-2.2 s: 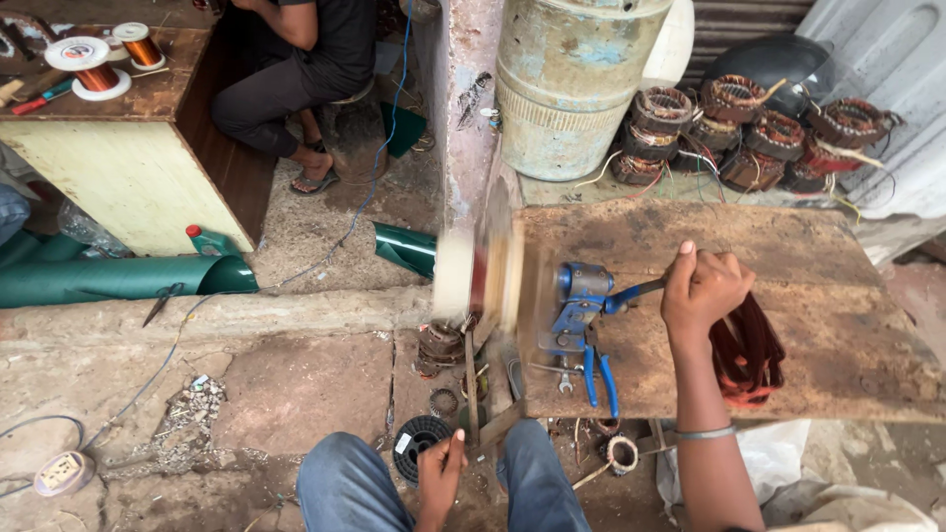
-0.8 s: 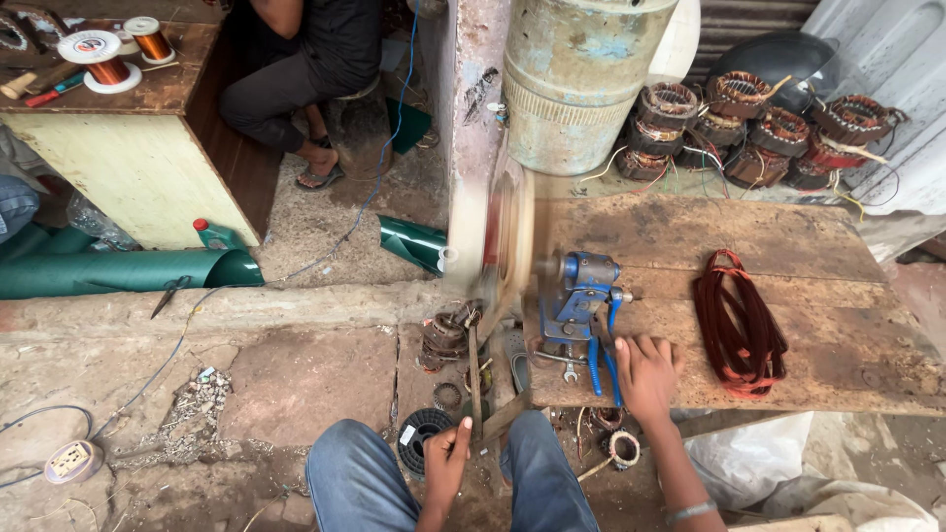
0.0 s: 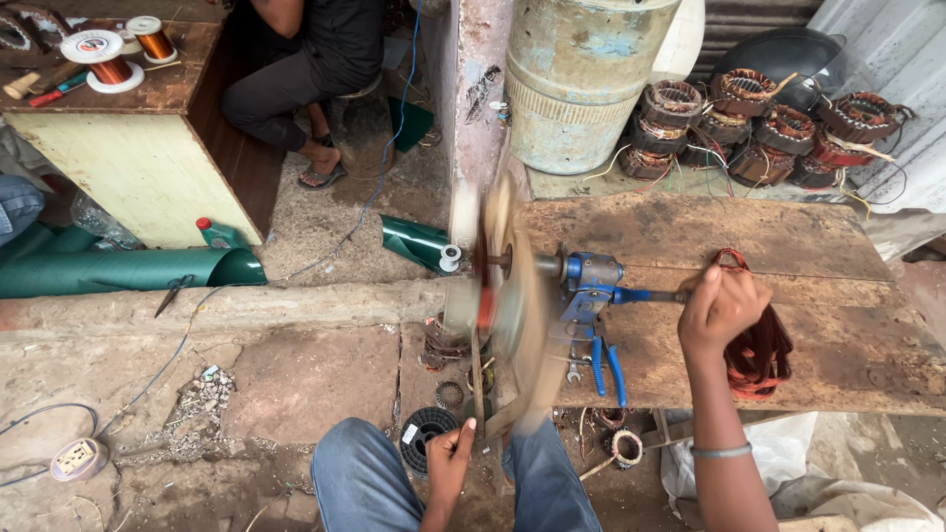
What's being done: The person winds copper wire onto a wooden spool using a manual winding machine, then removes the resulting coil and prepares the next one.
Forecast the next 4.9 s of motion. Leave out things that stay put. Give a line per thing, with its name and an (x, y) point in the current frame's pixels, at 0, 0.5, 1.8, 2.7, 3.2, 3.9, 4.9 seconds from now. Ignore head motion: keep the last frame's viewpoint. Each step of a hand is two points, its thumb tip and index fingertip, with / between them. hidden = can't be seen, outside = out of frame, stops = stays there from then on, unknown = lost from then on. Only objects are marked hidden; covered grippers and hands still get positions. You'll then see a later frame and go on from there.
crank handle with black grip: (692, 297) (660, 237) (652, 362) (657, 232) (634, 293) (658, 359) (643, 244)
wooden winding frame with two bobbins: (513, 293) (515, 287) (514, 286) (508, 292) (507, 295) (520, 253) (511, 275)
single copper wire coil: (483, 284) (489, 290) (482, 281) (475, 288) (484, 298) (493, 234) (478, 262)
right hand: (715, 266)/(688, 289) (662, 221)/(660, 228) (644, 342)/(649, 360) (661, 201)/(660, 233) (617, 273)/(619, 265) (656, 339)/(657, 358) (638, 235)/(642, 230)

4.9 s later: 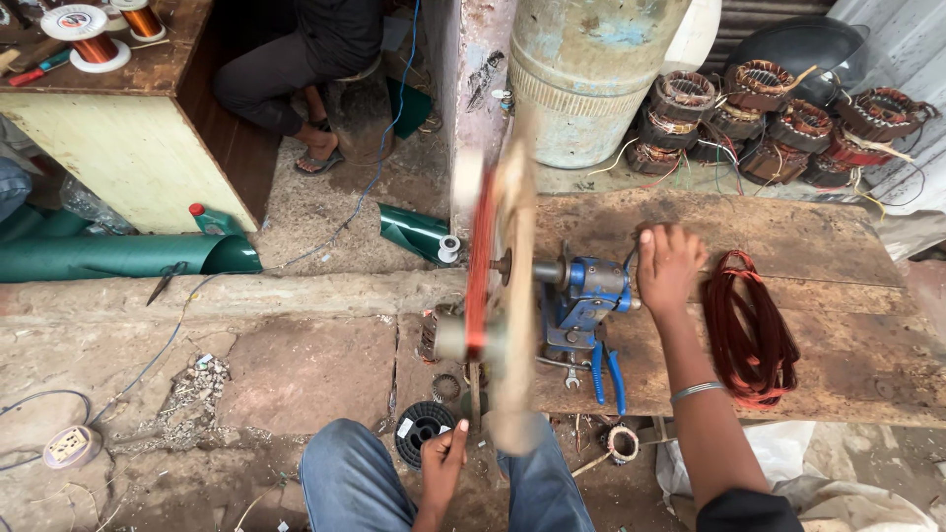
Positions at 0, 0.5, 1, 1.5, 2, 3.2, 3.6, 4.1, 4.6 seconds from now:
crank handle with black grip: (652, 245) (628, 333) (664, 380) (702, 287) (656, 247) (691, 352) (694, 261) (651, 260) (629, 354)
wooden winding frame with two bobbins: (513, 275) (507, 291) (524, 272) (509, 286) (511, 276) (528, 263) (522, 290) (515, 290) (524, 251)
single copper wire coil: (479, 260) (483, 293) (490, 253) (487, 289) (481, 267) (496, 254) (492, 295) (492, 293) (499, 228)
right hand: (648, 236)/(652, 231) (622, 319)/(623, 323) (660, 357)/(663, 366) (717, 249)/(692, 274) (648, 236)/(651, 241) (702, 309)/(696, 341) (717, 213)/(692, 239) (638, 238)/(639, 248) (627, 336)/(629, 338)

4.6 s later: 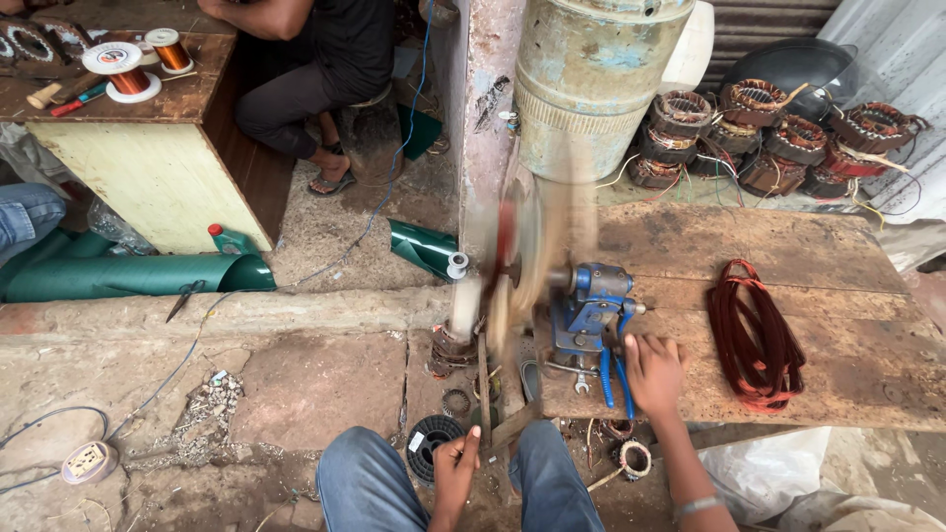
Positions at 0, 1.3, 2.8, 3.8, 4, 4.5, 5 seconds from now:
crank handle with black grip: (631, 353) (653, 245) (671, 368) stops
wooden winding frame with two bobbins: (529, 259) (525, 257) (539, 275) (540, 308) (541, 287) (538, 305) (538, 305)
single copper wire coil: (506, 236) (506, 235) (500, 262) (500, 290) (505, 293) hidden hidden
left hand: (475, 431)/(472, 465) (470, 427)/(473, 465) (476, 414)/(493, 438) (500, 336)/(525, 301) (516, 324)/(525, 292) (492, 279)/(501, 250) (471, 270)/(476, 252)
right hand: (630, 339)/(632, 342) (652, 238)/(655, 239) (532, 398)/(552, 330) (572, 331)/(575, 325) (557, 318)/(557, 324) (517, 291)/(500, 252) (515, 290)/(510, 278)

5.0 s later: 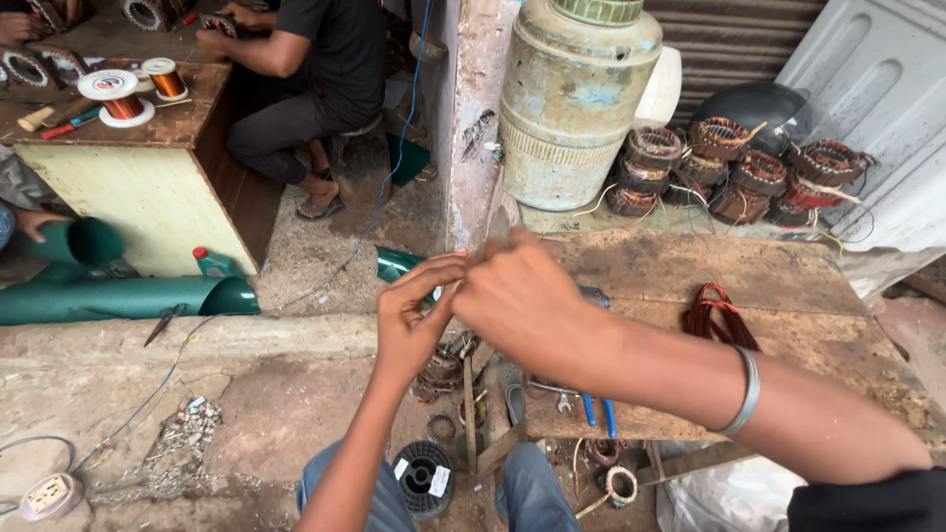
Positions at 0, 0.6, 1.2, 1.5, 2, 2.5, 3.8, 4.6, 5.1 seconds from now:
wooden winding frame with two bobbins: (519, 322) (519, 322) (519, 322) (519, 322) (519, 322) (519, 322) (515, 322) (529, 274) (525, 251)
single copper wire coil: hidden hidden hidden (479, 304) (482, 318) (482, 318) (476, 306) (489, 279) (477, 267)
left hand: (457, 291)/(463, 274) (453, 296)/(462, 273) (451, 300)/(455, 284) (457, 330)/(461, 328) (532, 402)/(492, 432) (497, 464)/(494, 470) (476, 354)/(475, 356) (517, 235)/(500, 251) (518, 198)/(485, 212)
right hand: (499, 310)/(495, 299) (490, 298)/(476, 286) (485, 317)/(476, 297) (571, 520)/(588, 490) (640, 499)/(624, 512) (589, 505)/(591, 496) (528, 385)/(526, 381) (483, 344)/(464, 338) (477, 334)/(460, 328)

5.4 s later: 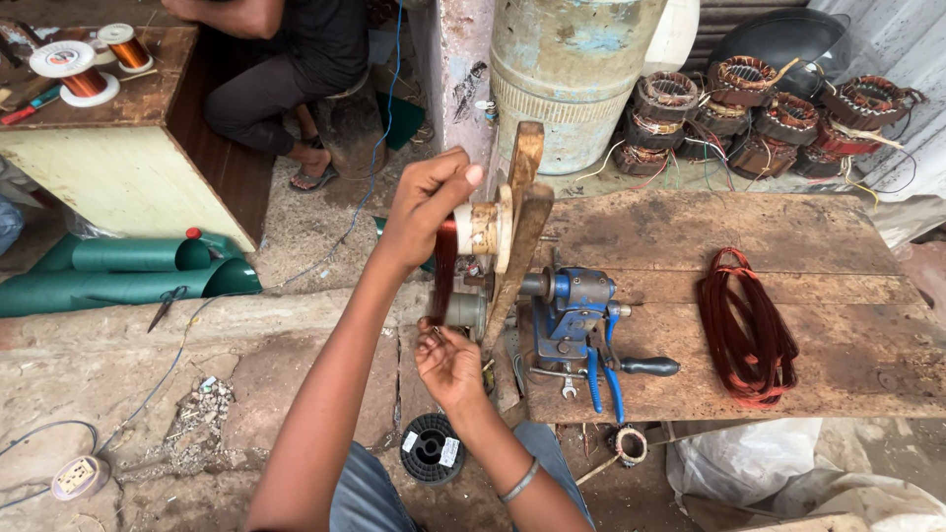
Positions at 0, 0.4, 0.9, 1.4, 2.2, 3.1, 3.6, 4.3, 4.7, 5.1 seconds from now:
single copper wire coil: (443, 270) (383, 329) outside outside outside outside outside (471, 496) (454, 509) (454, 528)
bundle of copper wire coils: (745, 327) (745, 327) (745, 327) (745, 327) (745, 327) (745, 327) (745, 327) (754, 329) (768, 341) (821, 401)
left hand: (474, 175)/(440, 202) (319, 251)/(334, 302) (482, 495)/(474, 496) (466, 490)/(469, 479) (483, 502)/(502, 486) (468, 507)/(486, 505) (474, 504)/(481, 502) (446, 481)/(442, 478) (458, 474)/(469, 481) (450, 488)/(503, 495)
right hand: (442, 326)/(432, 324) (439, 348)/(425, 345) (508, 480)/(504, 485) (511, 499)/(484, 471) (511, 450)/(503, 445) (503, 499)/(499, 506) (620, 406)/(602, 396) (706, 323)/(739, 318) (722, 323)/(752, 323) (829, 418)/(815, 428)

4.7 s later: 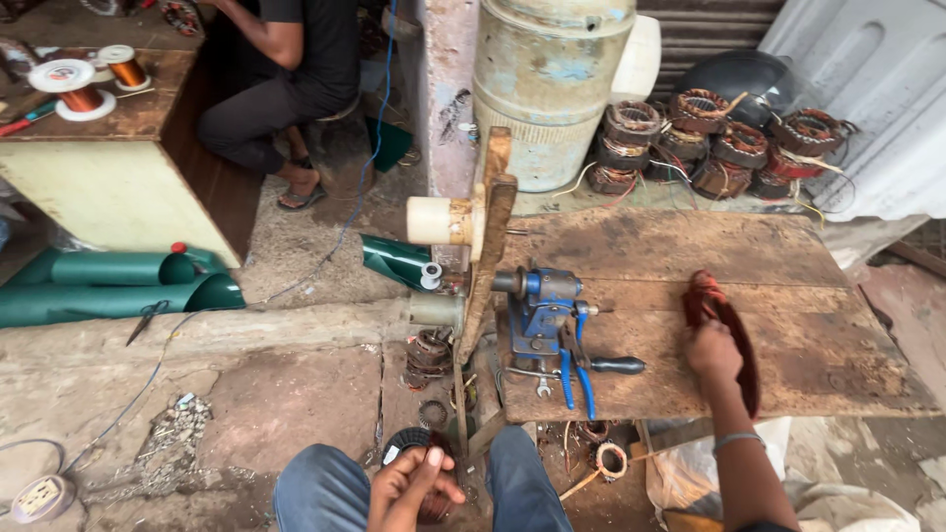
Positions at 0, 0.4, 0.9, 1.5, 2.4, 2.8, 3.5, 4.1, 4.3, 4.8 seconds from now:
single copper wire coil: (430, 480) (431, 470) (383, 508) hidden hidden hidden hidden hidden hidden hidden
bundle of copper wire coils: (723, 340) (759, 382) (436, 462) (446, 520) (461, 469) (468, 463) (473, 465) (480, 460) (483, 453) (475, 461)
left hand: (436, 460)/(447, 468) (427, 461)/(476, 468) (492, 461)/(490, 434) (512, 528)/(516, 505) (498, 492)/(501, 457) (496, 497)/(496, 459) (496, 509)/(496, 448) (491, 506)/(494, 445) (495, 505)/(502, 458) (477, 508)/(488, 452)
right hand: (683, 325)/(710, 325) (767, 395)/(757, 407) (473, 514)/(483, 456) (474, 482)/(460, 442) (501, 468)/(491, 468) (511, 462)/(501, 456) (495, 483)/(491, 445) (481, 490)/(497, 443) (484, 476)/(499, 429) (458, 504)/(480, 454)

